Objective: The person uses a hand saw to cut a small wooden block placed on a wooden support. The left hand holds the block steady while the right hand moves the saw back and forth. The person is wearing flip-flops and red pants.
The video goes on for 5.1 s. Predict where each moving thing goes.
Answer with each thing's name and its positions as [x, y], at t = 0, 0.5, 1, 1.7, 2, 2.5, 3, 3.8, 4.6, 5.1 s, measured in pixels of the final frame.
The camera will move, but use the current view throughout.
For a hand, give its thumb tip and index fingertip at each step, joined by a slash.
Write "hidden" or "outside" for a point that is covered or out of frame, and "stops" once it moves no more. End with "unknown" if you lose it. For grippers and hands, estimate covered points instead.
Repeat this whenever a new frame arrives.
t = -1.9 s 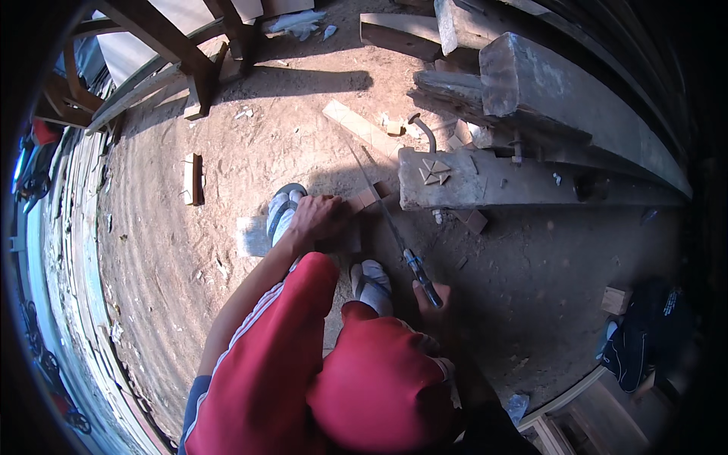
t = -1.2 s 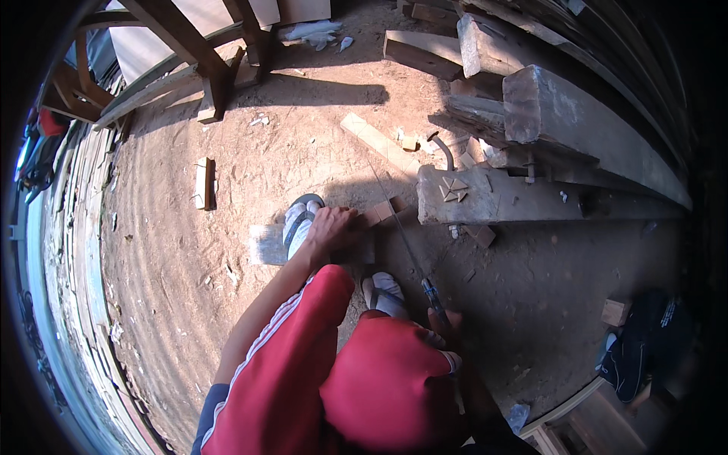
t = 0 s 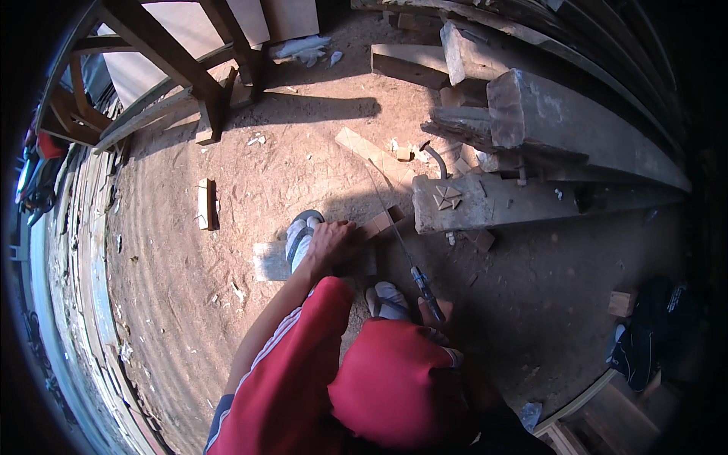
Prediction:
hand saw with dark handle: [412, 265] [418, 262] [485, 249] [405, 241] [407, 232] [408, 257] [413, 269] [411, 272] [414, 268] [418, 277]
left hand: [358, 247]/[351, 235] [365, 243]/[353, 234] [371, 234]/[357, 228] [371, 247]/[364, 238] [369, 256]/[360, 246] [366, 251]/[357, 239] [367, 248]/[362, 237] [359, 242]/[354, 235] [364, 247]/[359, 236] [371, 255]/[364, 240]
right hand: [422, 303]/[427, 313] [430, 296]/[438, 310] [528, 283]/[546, 294] [429, 271]/[428, 297] [415, 261]/[416, 275] [417, 292]/[421, 307] [418, 305]/[428, 320] [414, 313]/[424, 329] [423, 306]/[433, 321] [425, 319]/[435, 334]

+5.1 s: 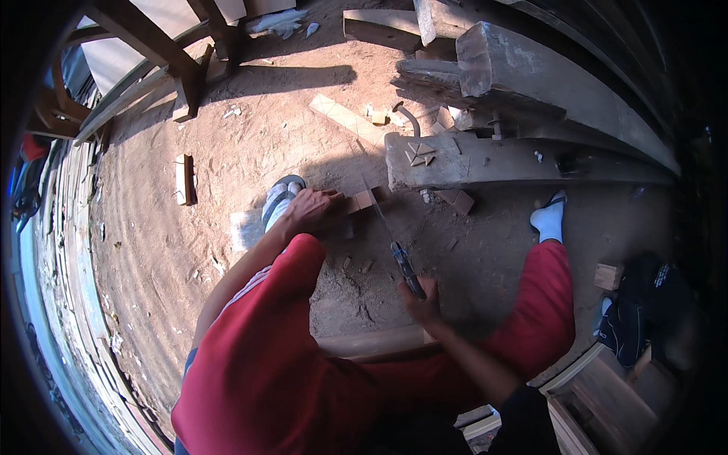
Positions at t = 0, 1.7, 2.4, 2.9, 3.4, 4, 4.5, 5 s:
hand saw with dark handle: [392, 240] [382, 222] [383, 216] [380, 209] [393, 236] [385, 224] [393, 232] [403, 246]
right hand: [402, 284]/[413, 299] [396, 264]/[405, 281] [394, 257]/[404, 273] [397, 248]/[406, 262] [400, 275]/[410, 291] [397, 263]/[406, 280] [403, 270]/[412, 285] [412, 284]/[421, 297]

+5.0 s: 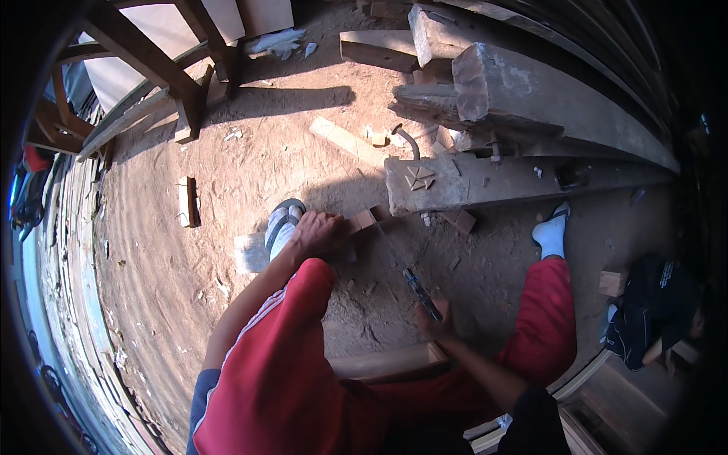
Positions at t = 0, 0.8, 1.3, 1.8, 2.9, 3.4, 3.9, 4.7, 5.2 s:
hand saw with dark handle: [404, 266] [386, 244] [400, 265] [396, 263] [378, 233] [374, 233] [392, 250] [384, 243] [380, 234]
right hand: [414, 303]/[423, 316] [399, 283]/[408, 299] [413, 302]/[422, 315] [405, 298]/[414, 313] [389, 272]/[398, 287] [388, 273]/[398, 289] [400, 290]/[411, 304] [394, 283]/[405, 298] [393, 272]/[403, 287]

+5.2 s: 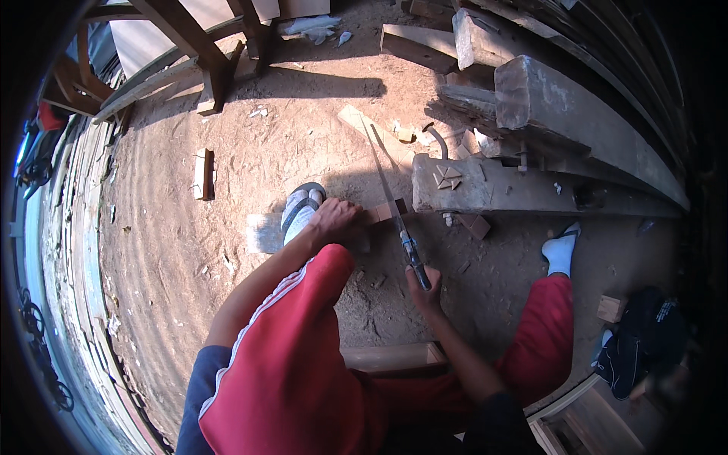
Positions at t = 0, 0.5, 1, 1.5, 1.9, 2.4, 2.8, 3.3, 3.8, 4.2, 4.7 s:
hand saw with dark handle: [403, 230] [404, 231] [416, 262] [418, 262] [403, 227] [408, 238] [418, 269] [409, 248] [404, 233] [402, 235] [415, 263]
left hand: [358, 229]/[356, 217] [361, 235]/[358, 215] [362, 230]/[368, 209] [355, 226]/[364, 207] [360, 224]/[358, 212] [360, 234]/[359, 210] [358, 227]/[360, 208] [359, 229]/[357, 211] [359, 234]/[358, 210] [358, 227]/[355, 220] [363, 230]/[358, 217]
right hand: [410, 269]/[417, 286] [412, 270]/[419, 287] [425, 302]/[431, 315] [423, 299]/[430, 312] [408, 263]/[417, 280] [412, 275]/[420, 291] [422, 307]/[430, 322] [414, 290]/[421, 305] [408, 271]/[415, 289] [409, 276]/[417, 292] [419, 300]/[427, 315]

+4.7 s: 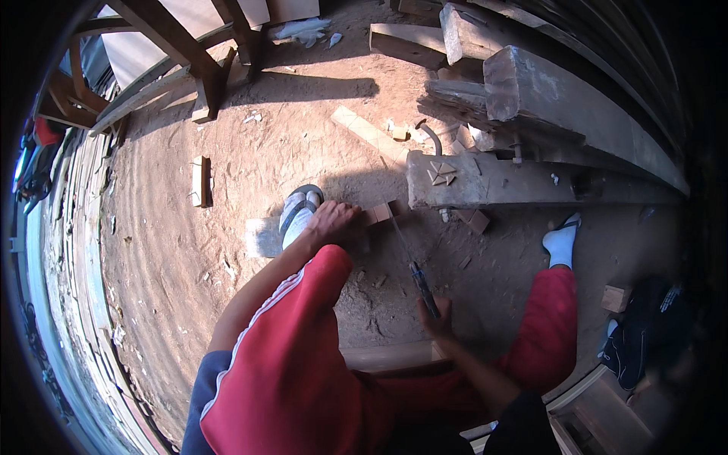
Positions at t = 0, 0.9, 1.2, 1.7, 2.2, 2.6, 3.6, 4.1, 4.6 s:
hand saw with dark handle: [411, 259] [392, 213] [414, 267] [400, 236] [391, 223] [402, 254] [400, 244] [388, 228] [392, 238]
left hand: [357, 230]/[352, 217] [352, 233]/[350, 219] [357, 232]/[353, 215] [354, 232]/[352, 210] [342, 222]/[341, 215] stops
right hand: [417, 297]/[427, 311] [401, 250]/[410, 266] [421, 302]/[429, 316] [408, 277]/[416, 292] [395, 259]/[403, 276] [413, 292]/[418, 307] [407, 283]/[414, 296] [396, 266]/[401, 278] [398, 279]/[404, 292]

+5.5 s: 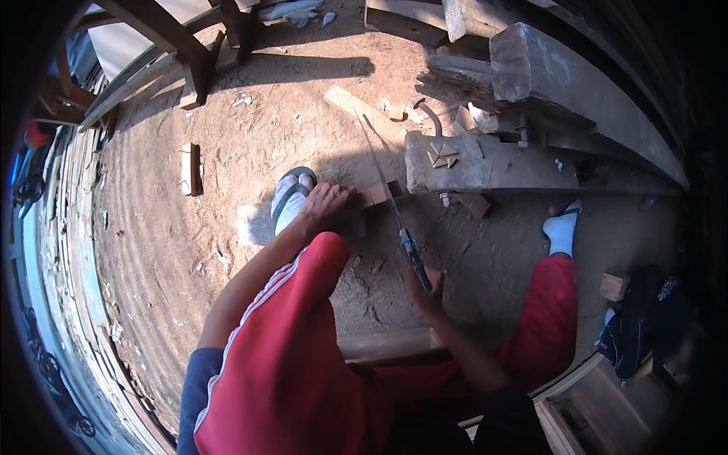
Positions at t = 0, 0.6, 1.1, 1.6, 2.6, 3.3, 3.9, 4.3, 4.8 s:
hand saw with dark handle: [403, 229] [408, 226] [396, 213] [394, 214] [405, 236] [407, 238] [414, 242] [406, 230] [399, 230]
right hand: [408, 271]/[416, 285] [402, 265]/[412, 280] [402, 254]/[408, 269] [401, 250]/[411, 267] [410, 271]/[417, 286] [410, 276]/[419, 292] [421, 280]/[431, 296] [414, 267]/[424, 283] [407, 269]/[415, 285]

